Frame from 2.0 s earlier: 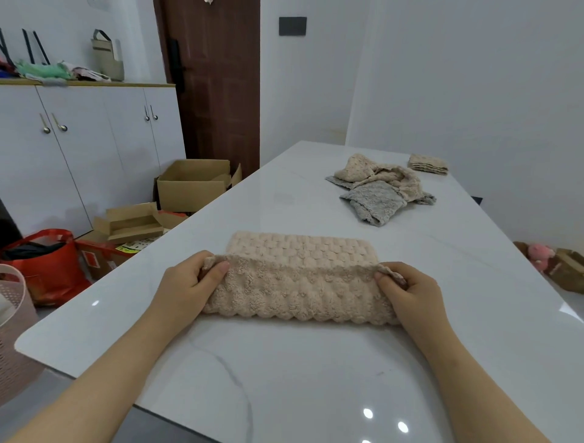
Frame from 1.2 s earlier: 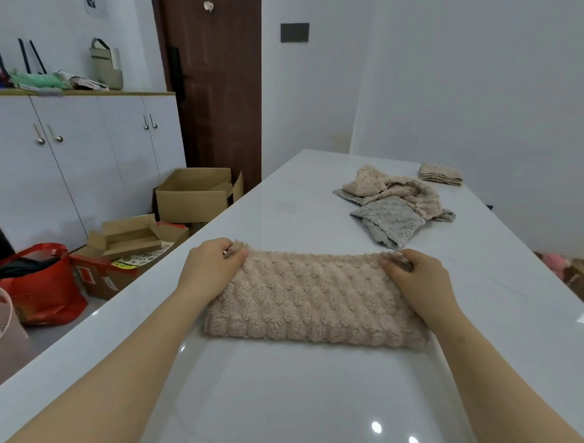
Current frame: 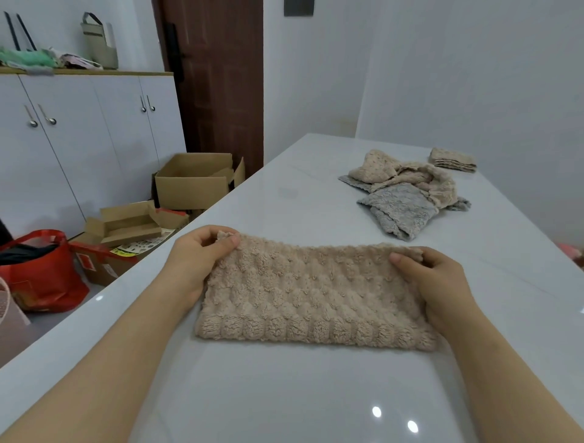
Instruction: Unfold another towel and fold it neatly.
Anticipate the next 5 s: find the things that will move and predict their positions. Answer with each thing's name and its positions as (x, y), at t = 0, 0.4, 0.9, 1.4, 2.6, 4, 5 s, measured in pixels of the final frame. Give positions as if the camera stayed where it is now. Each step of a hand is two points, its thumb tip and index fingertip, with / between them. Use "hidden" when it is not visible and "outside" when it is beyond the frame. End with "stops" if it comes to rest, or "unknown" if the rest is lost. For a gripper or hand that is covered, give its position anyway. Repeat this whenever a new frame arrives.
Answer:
beige textured towel: (316, 294) (308, 296) (307, 301) (308, 275) (312, 293) (314, 283) (318, 282)
left hand: (239, 238)/(239, 236) (234, 236)/(233, 233) (238, 255)/(239, 252) (218, 222)/(213, 221) (240, 257)/(233, 231) (315, 297)/(315, 261) (328, 302)/(320, 263)
right hand: (387, 257)/(391, 255) (373, 267)/(387, 270) (369, 270)/(372, 273) (391, 238)/(401, 236) (393, 254)/(388, 243) (379, 272)/(382, 243) (383, 258)/(388, 235)

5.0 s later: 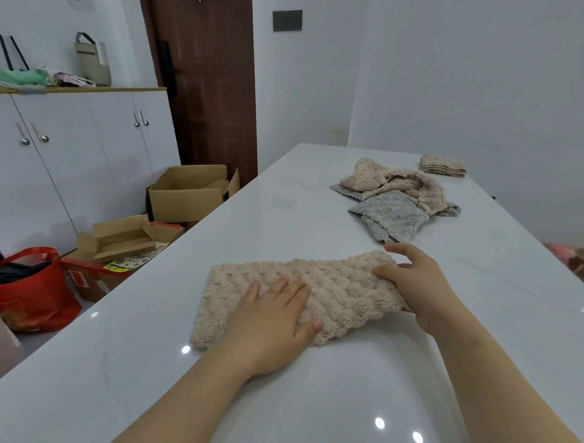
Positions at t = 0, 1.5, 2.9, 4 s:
beige textured towel: (308, 294) (253, 299) (258, 294) (435, 393)
left hand: (318, 314)/(311, 275) (228, 252)/(210, 216) (252, 291)/(214, 258) (365, 402)/(363, 412)
right hand: (373, 268)/(377, 245) (285, 246)/(280, 227) (274, 285)/(299, 294) (436, 395)/(411, 356)

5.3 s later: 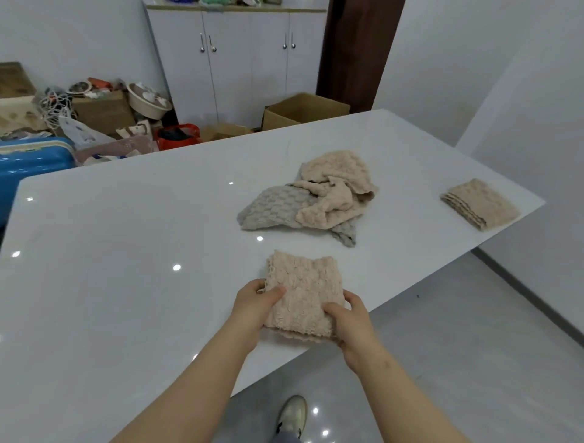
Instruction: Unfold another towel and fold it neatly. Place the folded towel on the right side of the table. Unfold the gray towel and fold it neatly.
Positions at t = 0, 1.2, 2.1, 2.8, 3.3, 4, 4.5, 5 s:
beige textured towel: (303, 295) (378, 254) (384, 254) stops
left hand: (283, 283)/(280, 280) (366, 247)/(358, 240) (237, 303)/(226, 292) outside/(0, 336) outside (53, 263)/(68, 259) (149, 212)/(159, 213) (245, 199)/(259, 193)
right hand: (323, 303)/(332, 287) (404, 246)/(400, 244) (273, 292)/(271, 281) (28, 337)/(35, 325) (18, 305)/(26, 296) (92, 285)/(102, 279) (164, 242)/(176, 239) (266, 211)/(285, 214)

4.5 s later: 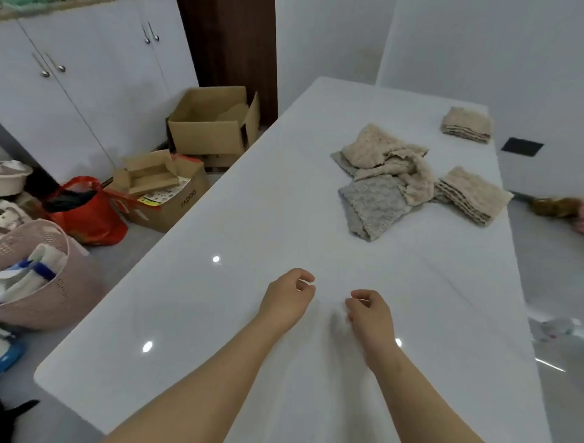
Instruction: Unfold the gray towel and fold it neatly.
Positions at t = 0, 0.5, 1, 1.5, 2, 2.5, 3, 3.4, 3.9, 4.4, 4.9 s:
gray textured towel: (374, 205) (374, 205) (355, 200) (329, 216) (298, 276) (285, 282) (282, 291) (278, 297) (280, 287) (285, 283) (275, 300)
left hand: (309, 282)/(315, 276) (359, 211)/(358, 198) (344, 216)/(345, 213) (309, 231)/(309, 232) (280, 294)/(276, 296) (264, 288)/(260, 300) (268, 306)/(260, 315) (254, 291)/(247, 301) (255, 302)/(262, 302) (255, 284)/(257, 286) (238, 291)/(254, 295)
right hand: (350, 299)/(350, 289) (393, 210)/(404, 203) (366, 214)/(377, 200) (342, 243)/(343, 230) (309, 308)/(309, 297) (271, 314)/(281, 276) (273, 309)/(279, 281) (293, 294)/(281, 296) (253, 323)/(275, 281) (312, 303)/(301, 286) (284, 321)/(283, 306)

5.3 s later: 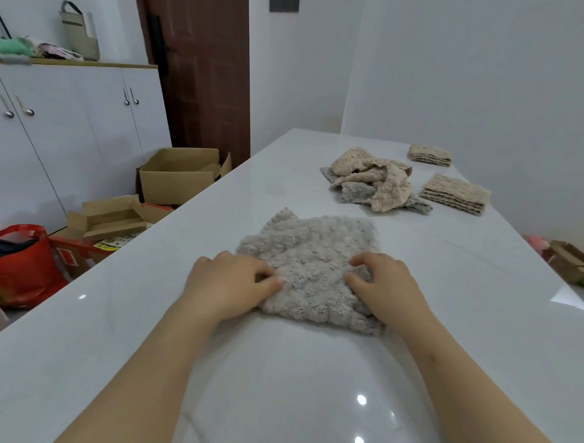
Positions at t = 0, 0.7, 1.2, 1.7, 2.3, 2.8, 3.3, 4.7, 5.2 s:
gray textured towel: (312, 267) (280, 274) (290, 278) (286, 277) (281, 281) (271, 279) (267, 280) (276, 279) (270, 280)
left hand: (284, 271)/(275, 273) (280, 272)/(269, 244) (301, 281)/(287, 250) (297, 281)/(282, 248) (288, 264)/(277, 259) (292, 275)/(280, 244) (290, 273)/(277, 244) (287, 276)/(277, 244) (231, 331)/(232, 306)
right hand: (347, 269)/(346, 259) (322, 278)/(328, 245) (359, 256)/(369, 231) (362, 265)/(361, 234) (337, 256)/(330, 253) (332, 256)/(316, 240) (325, 252)/(303, 230) (307, 257)/(311, 233) (308, 342)/(312, 321)

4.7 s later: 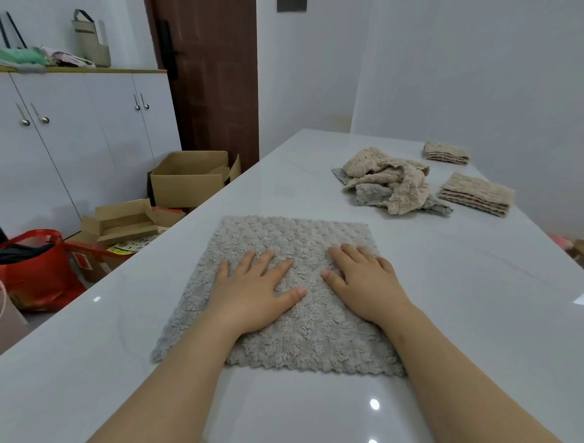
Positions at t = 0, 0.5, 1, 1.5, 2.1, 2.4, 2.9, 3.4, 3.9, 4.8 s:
gray textured towel: (290, 288) (286, 292) (291, 283) (292, 287) (288, 292) (290, 309) (291, 285) (284, 279) (281, 280) (276, 272)
left hand: (303, 285)/(291, 251) (247, 349)/(247, 319) (188, 325)/(215, 305) (180, 288)/(194, 298) (175, 290)/(173, 306) (174, 291)/(180, 300) (193, 231)/(187, 254) (204, 236)/(200, 242) (213, 243)/(218, 239) (201, 219)/(200, 215)
right hand: (323, 264)/(326, 239) (329, 360)/(331, 335) (370, 330)/(345, 306) (394, 311)/(385, 314) (387, 315)/(394, 334) (402, 302)/(423, 331) (386, 243)/(388, 263) (365, 243)/(367, 258) (346, 254)/(348, 248) (349, 237)/(357, 229)

